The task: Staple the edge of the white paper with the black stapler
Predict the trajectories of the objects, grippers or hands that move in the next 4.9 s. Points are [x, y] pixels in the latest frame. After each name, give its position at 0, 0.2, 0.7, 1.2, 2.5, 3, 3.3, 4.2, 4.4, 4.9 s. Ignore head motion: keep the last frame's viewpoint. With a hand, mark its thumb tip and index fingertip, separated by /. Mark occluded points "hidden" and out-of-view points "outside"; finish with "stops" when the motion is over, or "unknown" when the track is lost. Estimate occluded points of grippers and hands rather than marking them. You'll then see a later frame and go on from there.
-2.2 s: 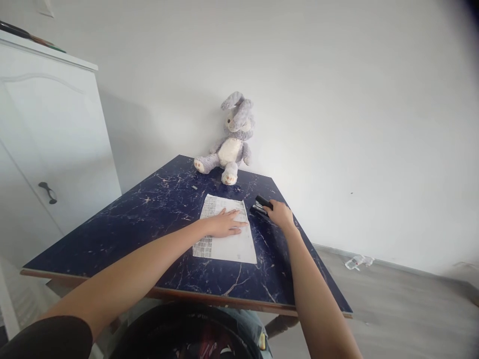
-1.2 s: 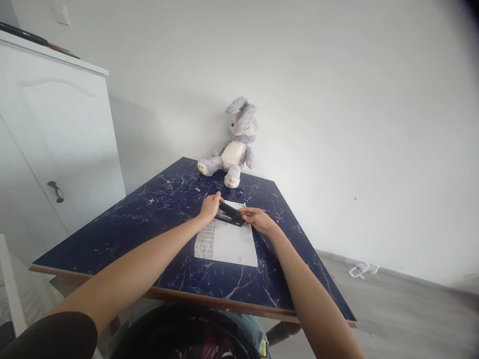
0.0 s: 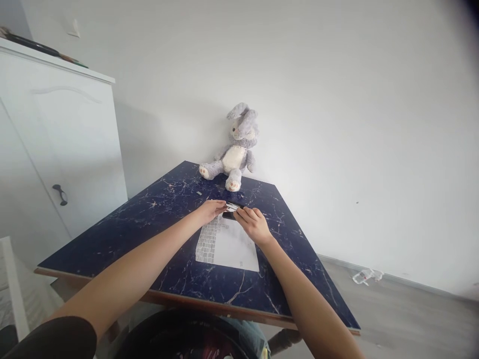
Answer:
small strip of staples: [199, 193] [199, 193] [199, 193] hidden hidden hidden [207, 190] [219, 193] [219, 194] [223, 208]
small strip of staples: hidden hidden hidden [213, 189] [268, 216] [265, 215] [265, 214] [265, 212] [265, 211] [263, 214]
left hand: [227, 203]/[226, 203] [228, 202]/[227, 203] [227, 199]/[224, 202] [214, 185]/[215, 186] [200, 195]/[199, 188] [199, 199]/[203, 199] [207, 193]/[208, 192] [220, 194]/[222, 189] [223, 198]/[222, 195] [223, 210]/[223, 209]
right hand: [241, 218]/[232, 214] [241, 218]/[231, 214] [246, 216]/[235, 211] [243, 215]/[245, 209] [269, 214]/[270, 217] [268, 215]/[267, 216] [270, 218]/[267, 213] [268, 219]/[265, 215] stops

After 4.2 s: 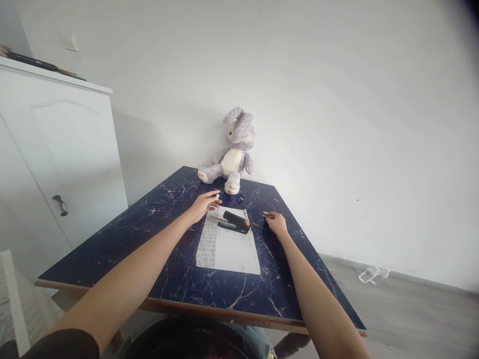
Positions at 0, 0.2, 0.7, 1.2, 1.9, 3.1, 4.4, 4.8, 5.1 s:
black stapler: [235, 222] [235, 222] [235, 222] [235, 222] [235, 222] [234, 222] [242, 215] [254, 210] [226, 223]
small strip of staples: [218, 196] [218, 198] [222, 211] hidden hidden hidden hidden hidden hidden
left hand: [218, 198]/[220, 193] [221, 201]/[221, 198] [223, 213]/[222, 213] [222, 219]/[223, 216] [220, 223]/[222, 219] [216, 221]/[218, 217] [230, 212]/[229, 212] [219, 207]/[221, 210] [212, 204]/[214, 208]
right hand: [269, 220]/[265, 217] [268, 220]/[264, 217] [266, 221]/[262, 217] [266, 220]/[262, 218] [266, 221]/[262, 218] [234, 226]/[234, 220] [239, 216]/[242, 215] [251, 209]/[253, 211] [224, 226]/[230, 225]

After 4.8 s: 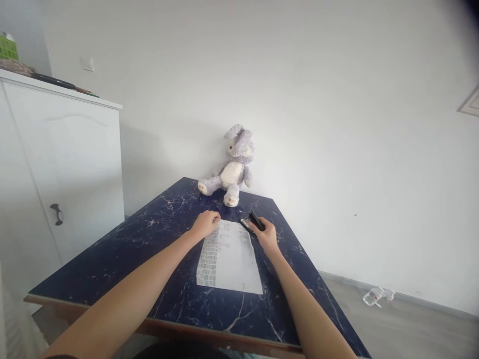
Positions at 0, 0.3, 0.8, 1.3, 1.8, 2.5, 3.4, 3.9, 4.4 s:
black stapler: [254, 223] [225, 237] [256, 254] [280, 264] [243, 254] [194, 238] [239, 250] [235, 246] [239, 231]
white paper: [229, 256] [229, 256] [257, 275] [281, 282] [241, 274] [188, 256] [235, 269] [236, 265] [232, 262]
left hand: [219, 220]/[220, 222] [212, 216]/[214, 220] [213, 217]/[214, 222] [208, 209]/[206, 215] [147, 192]/[148, 206] [139, 190]/[143, 206] [216, 207]/[209, 218] [223, 227]/[231, 227] [222, 231]/[224, 236]
right hand: [251, 223]/[253, 224] [223, 240]/[229, 239] [257, 261]/[257, 256] [270, 237]/[268, 229] [229, 229]/[230, 220] [188, 220]/[182, 214] [232, 229]/[228, 224] [234, 252]/[235, 247] [239, 233]/[240, 232]

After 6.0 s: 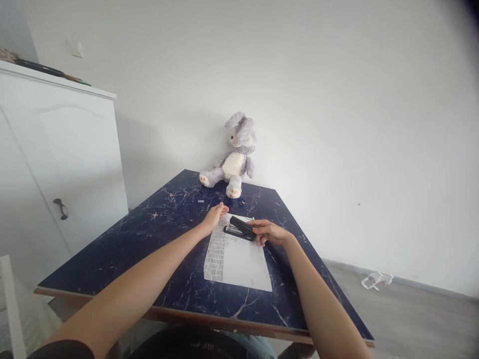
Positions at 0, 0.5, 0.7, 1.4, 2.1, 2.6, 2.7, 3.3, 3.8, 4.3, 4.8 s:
black stapler: [241, 228] [240, 228] [240, 227] [238, 216] [239, 226] [238, 230] stops
small strip of staples: hidden hidden hidden hidden [223, 199] [246, 206] [250, 207] [272, 214] [267, 219] stops
small strip of staples: [201, 200] [201, 200] [201, 200] [201, 200] [201, 200] [201, 200] [201, 200] [204, 202] [207, 203] [218, 204] [222, 211]
left hand: [224, 201]/[229, 210] [222, 199]/[228, 212] [221, 199]/[228, 212] [230, 208]/[228, 211] [229, 201]/[227, 198] [242, 217]/[236, 209] [243, 218]/[236, 210] [201, 203]/[203, 200] [206, 206]/[209, 203] [222, 206]/[219, 206] [221, 215]/[226, 211]
right hand: [255, 232]/[245, 224] [255, 233]/[245, 225] [247, 231]/[243, 226] [250, 220]/[236, 212] [240, 231]/[246, 230] [239, 223]/[238, 209] [239, 223]/[237, 211] [273, 218]/[271, 216] [272, 221]/[268, 215] [235, 233]/[233, 222] [235, 234]/[237, 229]

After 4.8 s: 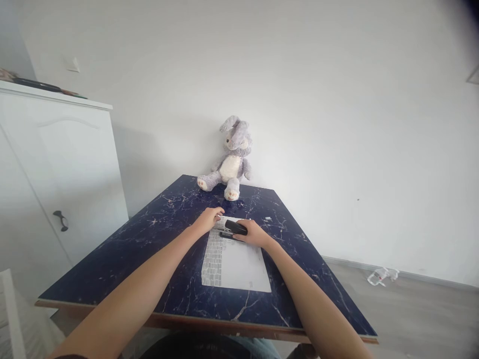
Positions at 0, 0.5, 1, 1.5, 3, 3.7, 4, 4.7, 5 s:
black stapler: [235, 230] [235, 230] [236, 230] [242, 227] [241, 223] [244, 218] [268, 209] [241, 232] [255, 237]
white paper: [234, 253] [234, 253] [234, 253] [234, 253] [234, 253] [234, 253] [234, 253] [234, 253] [247, 255]
left hand: [219, 218]/[225, 214] [204, 216]/[209, 213] [209, 213]/[212, 212] [229, 227]/[232, 221] [227, 221]/[226, 215] [229, 213]/[228, 214] [234, 232]/[237, 224] [217, 213]/[221, 216] [217, 215]/[221, 218]
right hand: [234, 236]/[236, 232] [235, 236]/[236, 231] [236, 234]/[239, 232] [243, 231]/[243, 228] [242, 228]/[243, 223] [244, 223]/[247, 219] [268, 214]/[269, 210] [239, 232]/[239, 226] [252, 239]/[252, 232]

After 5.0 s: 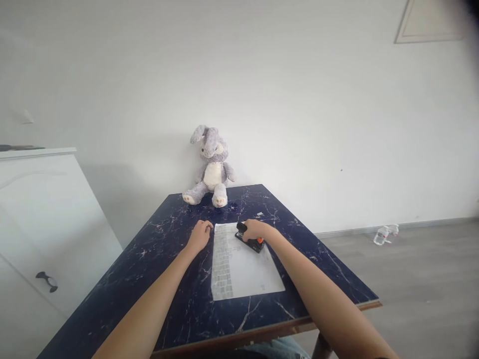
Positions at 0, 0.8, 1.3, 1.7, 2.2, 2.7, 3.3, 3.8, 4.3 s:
black stapler: [250, 237] [277, 233] [232, 240] [191, 248] [201, 247] [232, 239] [255, 220] [254, 225] [253, 227]
white paper: [243, 259] [271, 251] [229, 264] [186, 281] [195, 274] [229, 261] stops
left hand: [208, 227]/[213, 229] [210, 224]/[213, 230] [140, 217]/[149, 229] [117, 227]/[130, 239] [139, 218]/[144, 235] [205, 216]/[206, 230] [216, 236]/[223, 230] [235, 246]/[242, 237] [240, 249]/[246, 239]
right hand: [246, 241]/[245, 234] [262, 221]/[257, 214] [218, 227]/[215, 219] [182, 233]/[174, 227] [200, 250]/[186, 239] [228, 224]/[224, 221] [255, 216]/[251, 209] [254, 226]/[246, 220] [253, 227]/[247, 223]

